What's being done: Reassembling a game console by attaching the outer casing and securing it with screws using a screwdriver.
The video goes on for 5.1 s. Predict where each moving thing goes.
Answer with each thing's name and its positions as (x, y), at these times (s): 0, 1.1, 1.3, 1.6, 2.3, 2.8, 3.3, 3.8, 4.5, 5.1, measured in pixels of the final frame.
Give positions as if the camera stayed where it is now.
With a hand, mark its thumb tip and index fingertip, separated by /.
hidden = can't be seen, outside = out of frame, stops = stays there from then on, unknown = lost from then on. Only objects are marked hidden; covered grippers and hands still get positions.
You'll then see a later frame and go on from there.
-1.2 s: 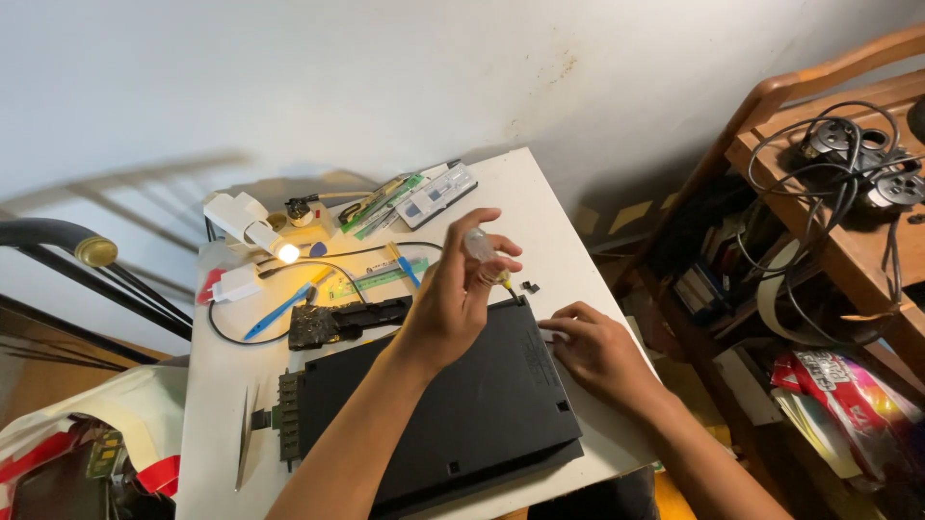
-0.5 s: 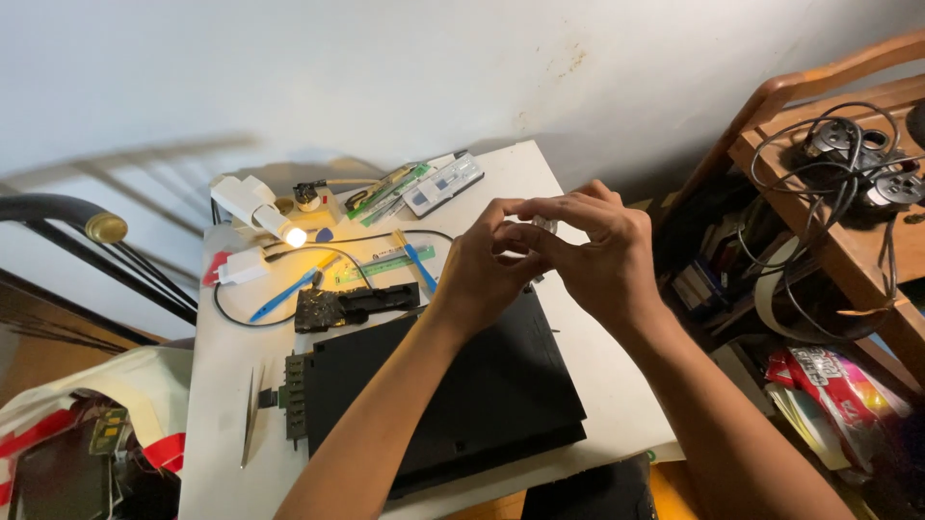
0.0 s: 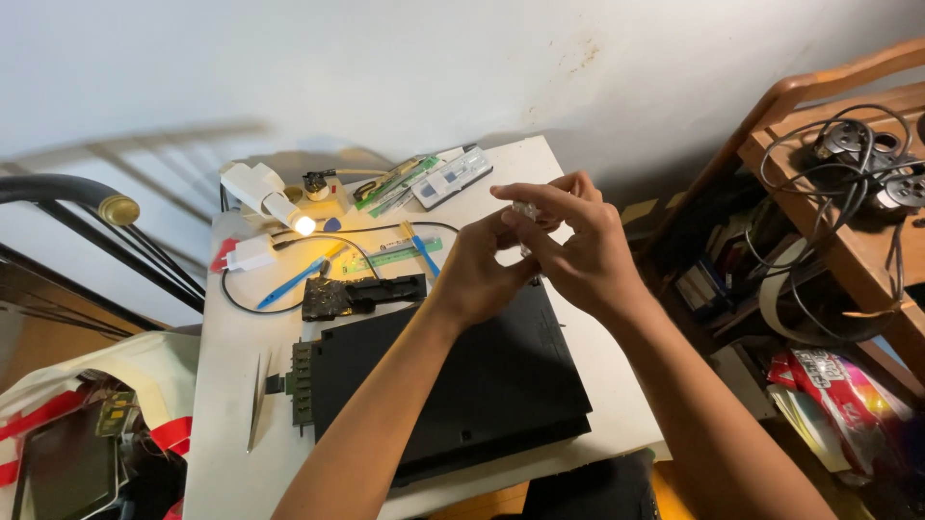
clear-handled screwdriver: (526, 231) (558, 231) (552, 232) (537, 237) (541, 233) (467, 224) (438, 220) (436, 213) (448, 222) (548, 282)
left hand: (564, 249)/(546, 242) (570, 257)/(546, 238) (566, 252)/(563, 235) (561, 249)/(558, 240) (558, 259)/(557, 249) (521, 220)/(477, 228) (492, 212)/(449, 198) (457, 202)/(436, 179) (465, 218)/(467, 201) (523, 277)/(517, 296)
right hand: (509, 221)/(501, 194) (540, 213)/(545, 189) (547, 212)/(521, 190) (531, 215)/(519, 199) (533, 229)/(525, 168) (541, 290)/(538, 287) (541, 291)/(546, 285) (541, 292)/(543, 291) (536, 288)/(540, 285) (576, 288)/(569, 279)

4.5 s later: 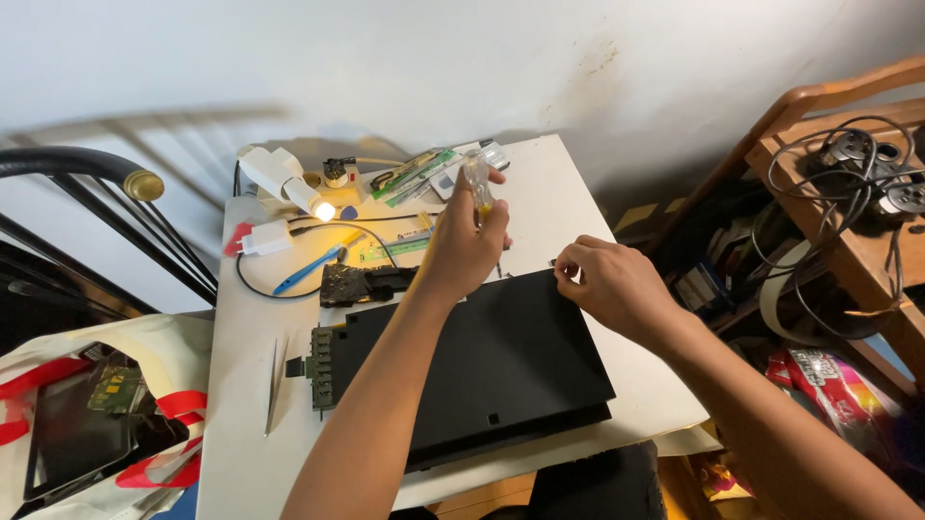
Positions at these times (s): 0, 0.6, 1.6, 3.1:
clear-handled screwdriver: (483, 207) (572, 270) (558, 269) (567, 272)
left hand: (501, 202)/(502, 186) (547, 265)/(542, 283) (547, 275)/(539, 279) (544, 270)/(543, 272)
right hand: (560, 276)/(562, 274) (593, 279)/(587, 271) (587, 286)/(582, 279) (586, 291)/(595, 302)

